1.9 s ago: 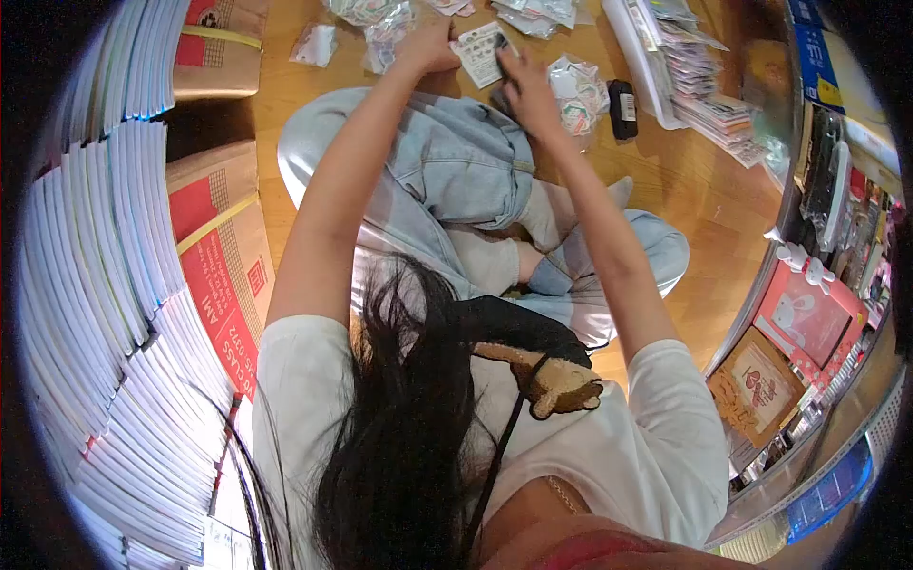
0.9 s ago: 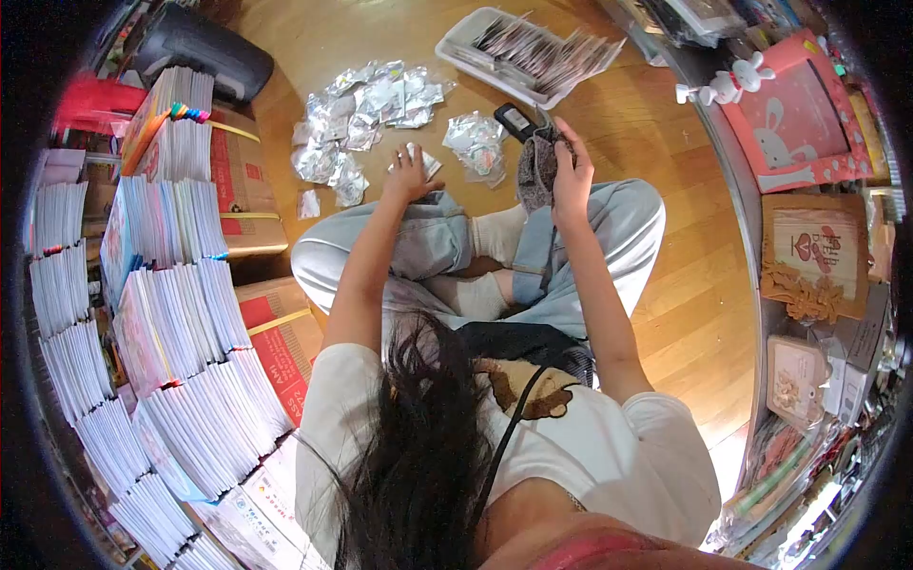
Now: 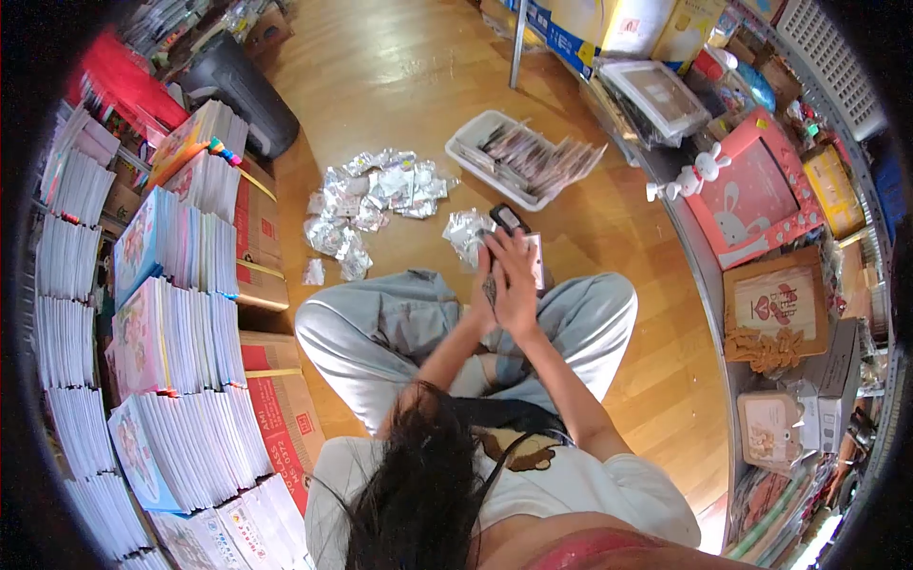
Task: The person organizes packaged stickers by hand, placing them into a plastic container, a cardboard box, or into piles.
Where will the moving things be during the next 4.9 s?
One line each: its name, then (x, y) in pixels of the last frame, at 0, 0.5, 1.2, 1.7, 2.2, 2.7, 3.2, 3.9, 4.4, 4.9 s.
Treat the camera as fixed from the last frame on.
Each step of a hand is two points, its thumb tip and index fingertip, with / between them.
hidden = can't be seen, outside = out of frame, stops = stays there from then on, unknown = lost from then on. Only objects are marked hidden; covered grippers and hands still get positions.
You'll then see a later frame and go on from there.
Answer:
grey cleaning cloth: (494, 282) (495, 261) (508, 247) (508, 231) (498, 230) (475, 233) (465, 243) (474, 247) (483, 218) (495, 281)
square sticker pack with small icons: (529, 262) hidden hidden (493, 280) (491, 283) (463, 273) (458, 267) (449, 258) (471, 272) (478, 236)
left hand: (477, 247)/(506, 239) (471, 253)/(501, 238) (478, 265)/(498, 252) (472, 265)/(500, 255) (469, 270)/(496, 254) (441, 264)/(473, 246) (446, 261)/(474, 246) (431, 246)/(465, 226) (457, 262)/(477, 268) (470, 239)/(438, 224)
right hand: (499, 262)/(492, 240) (495, 246)/(495, 226) (508, 240)/(515, 230) (512, 218)/(521, 219) (501, 218)/(511, 213) (474, 221)/(479, 214) (466, 231)/(467, 224) (475, 238)/(476, 226) (480, 209)/(485, 202) (516, 238)/(500, 231)

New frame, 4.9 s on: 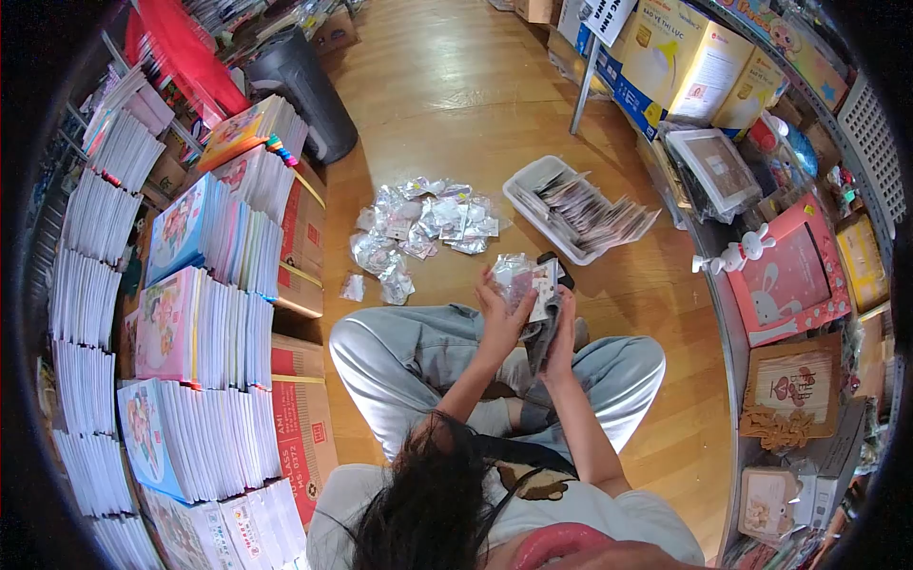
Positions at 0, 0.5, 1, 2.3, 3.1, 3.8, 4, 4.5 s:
grey cleaning cloth: (541, 336) (547, 293) (528, 301) (547, 297) (522, 316) (569, 334) (583, 329) (580, 329)
square sticker pack with small icons: (531, 289) (529, 323) (514, 329) (520, 325) (505, 301) (509, 282) (519, 289) (512, 295)
left hand: (521, 290)/(493, 270) (518, 314)/(534, 301) (501, 302)/(530, 293) (497, 300)/(522, 292) (486, 285)/(517, 283) (491, 259)/(502, 265) (516, 268)/(505, 263) (565, 222)/(567, 205)
right hand: (568, 298)/(553, 288) (549, 280)/(556, 280) (525, 292)/(533, 290) (541, 291)/(553, 290) (519, 313)/(528, 308) (571, 315)/(579, 317) (593, 310)/(596, 312) (593, 309)/(595, 312)

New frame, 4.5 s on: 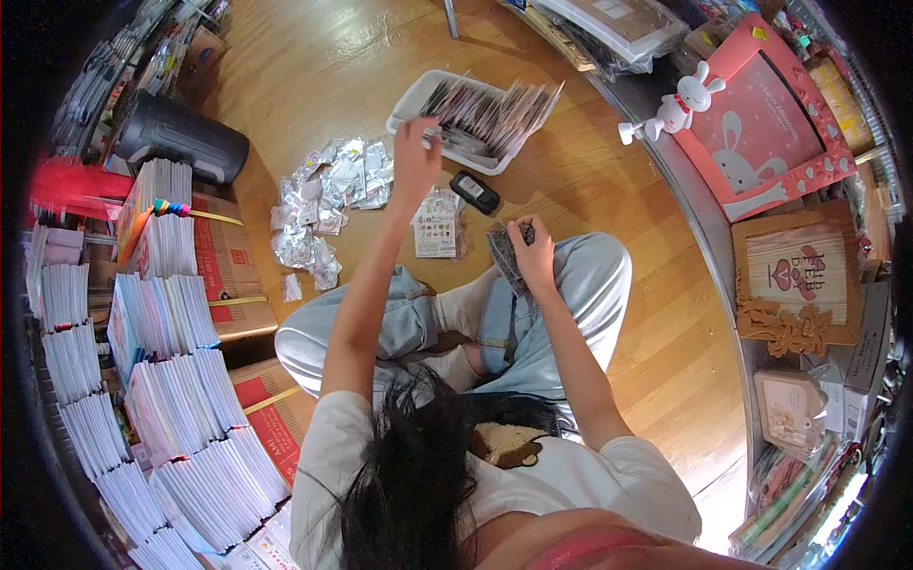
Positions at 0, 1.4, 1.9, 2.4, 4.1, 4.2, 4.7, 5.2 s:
grey cleaning cloth: (506, 252) hidden (503, 254) (453, 271) (313, 267) (339, 271) (387, 258) (398, 256)

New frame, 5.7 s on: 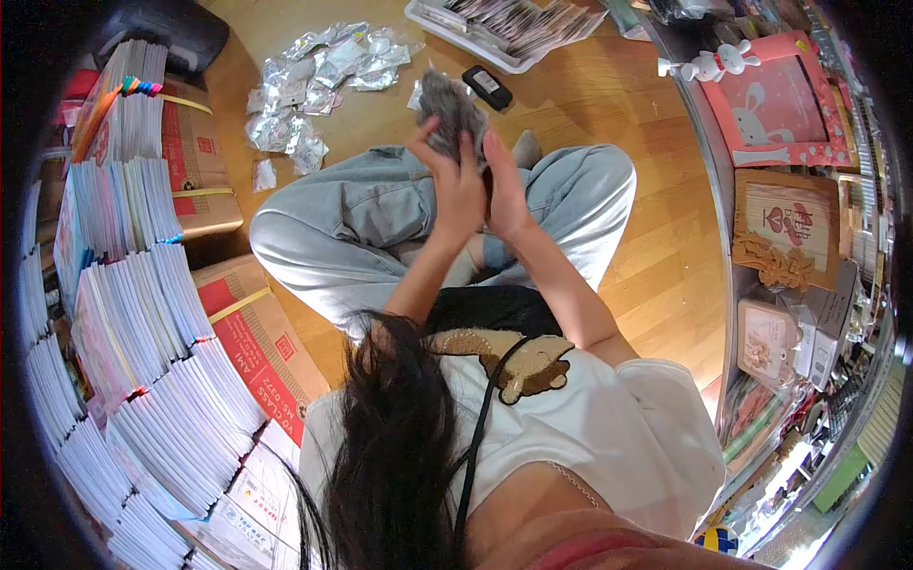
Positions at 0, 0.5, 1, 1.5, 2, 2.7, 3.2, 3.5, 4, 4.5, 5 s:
grey cleaning cloth: (452, 114) (460, 107) (445, 115) (384, 115) (398, 122) (424, 136) (439, 122) (434, 101) (428, 119) (425, 131) (429, 137)
rectangular sticker pack with cartoon figure: hidden hidden hidden (457, 129) (422, 138) (445, 108) (448, 134) (450, 151) (457, 154) (453, 161) hidden
left hand: (464, 134)/(434, 118) (467, 121)/(441, 92) (476, 138)/(451, 126) (378, 109)/(370, 103) (413, 134)/(412, 124) (443, 175)/(437, 146) (472, 166)/(468, 133) (440, 121)/(438, 89) (443, 139)/(438, 109) (437, 156)/(433, 124) (462, 176)/(452, 137)
right hand: (485, 136)/(461, 114) (492, 138)/(462, 124) (492, 132)/(457, 125) (490, 139)/(475, 120) (458, 178)/(437, 148) (480, 126)/(455, 120) (485, 122)/(447, 117) (472, 137)/(437, 130) (487, 130)/(445, 125) (479, 139)/(438, 137) (492, 133)/(451, 129)

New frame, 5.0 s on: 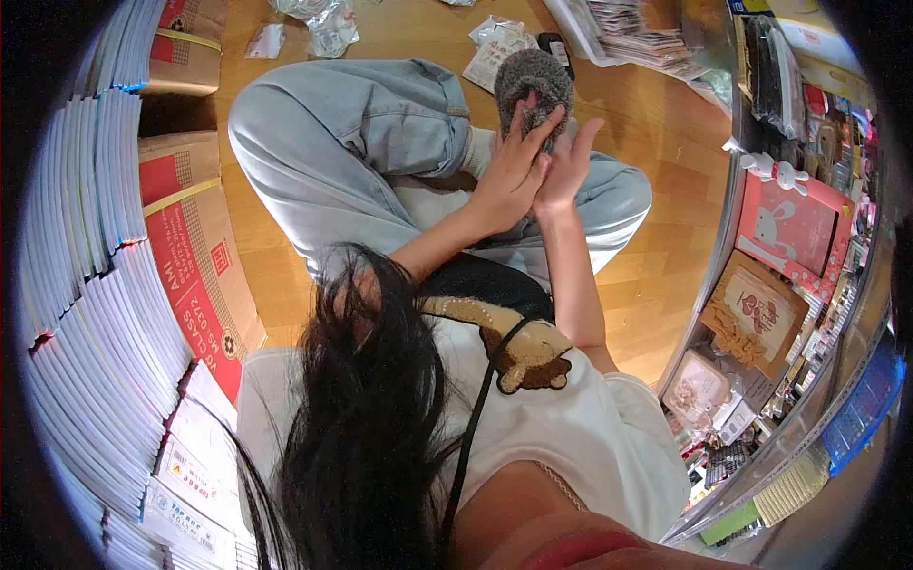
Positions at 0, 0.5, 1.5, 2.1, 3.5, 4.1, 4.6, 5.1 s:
grey cleaning cloth: (534, 90) (532, 86) (521, 59) (514, 56) (510, 69) (556, 102) (574, 75) (458, 8)
rectangular sticker pack with cartoon figure: hidden hidden (518, 114) (513, 113) hidden (517, 86) stops
round white sticker in clear bag: hidden hidden hidden hidden hidden outside outside (432, 3)
left hand: (553, 152)/(553, 104) (541, 137)/(545, 92) (511, 68)/(515, 57) (513, 82)/(523, 64) (523, 72)/(518, 58) outside outside (430, 10)/(475, 19)
right hand: (599, 126)/(545, 91) (599, 121)/(540, 86) (539, 121)/(524, 104) (542, 123)/(519, 102) (553, 54)/(524, 41) (585, 91)/(569, 82) (617, 59)/(596, 45) outside

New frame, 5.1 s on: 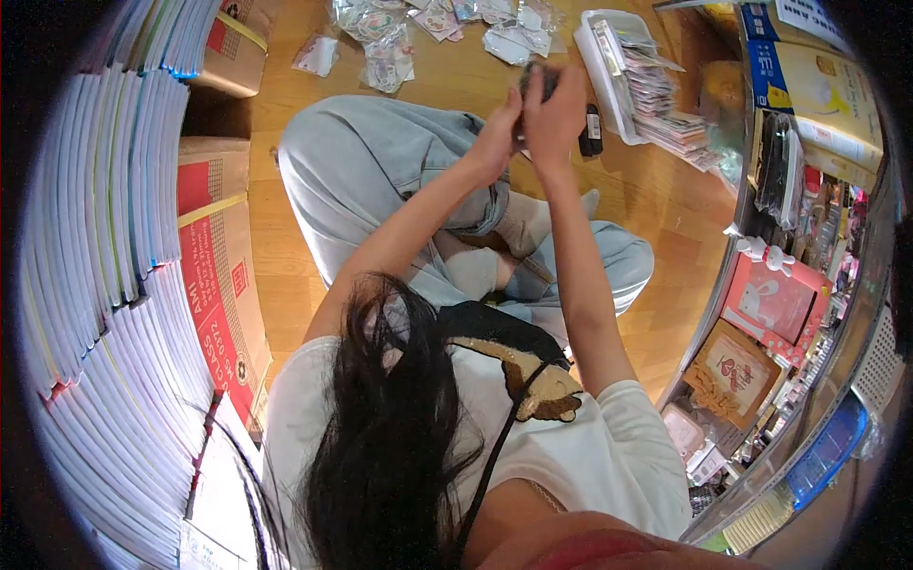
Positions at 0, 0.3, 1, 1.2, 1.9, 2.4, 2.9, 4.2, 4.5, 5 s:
grey cleaning cloth: (536, 85) (504, 111) (516, 83) (529, 95) (502, 108) (517, 107) (566, 95) (589, 137) (541, 175) (565, 158)
round white sticker in clear bag: (512, 72) (509, 81) hidden hidden (510, 84) (508, 75) (531, 105) (540, 113) (537, 121) (562, 118)
left hand: (512, 82)/(546, 97) (481, 65)/(518, 63) (500, 80)/(535, 98) (495, 80)/(524, 92) (472, 72)/(516, 80) (486, 82)/(519, 94) (499, 74)/(536, 87) (508, 76)/(548, 96) (531, 102)/(523, 95) (553, 111)/(571, 112)
right hand: (534, 72)/(549, 73) (496, 99)/(509, 92) (508, 77)/(520, 73) (538, 67)/(548, 69) (492, 105)/(508, 96) (519, 93)/(531, 92) (576, 60)/(581, 66) (608, 109)/(605, 109) (543, 141)/(546, 142) (604, 127)/(592, 126)

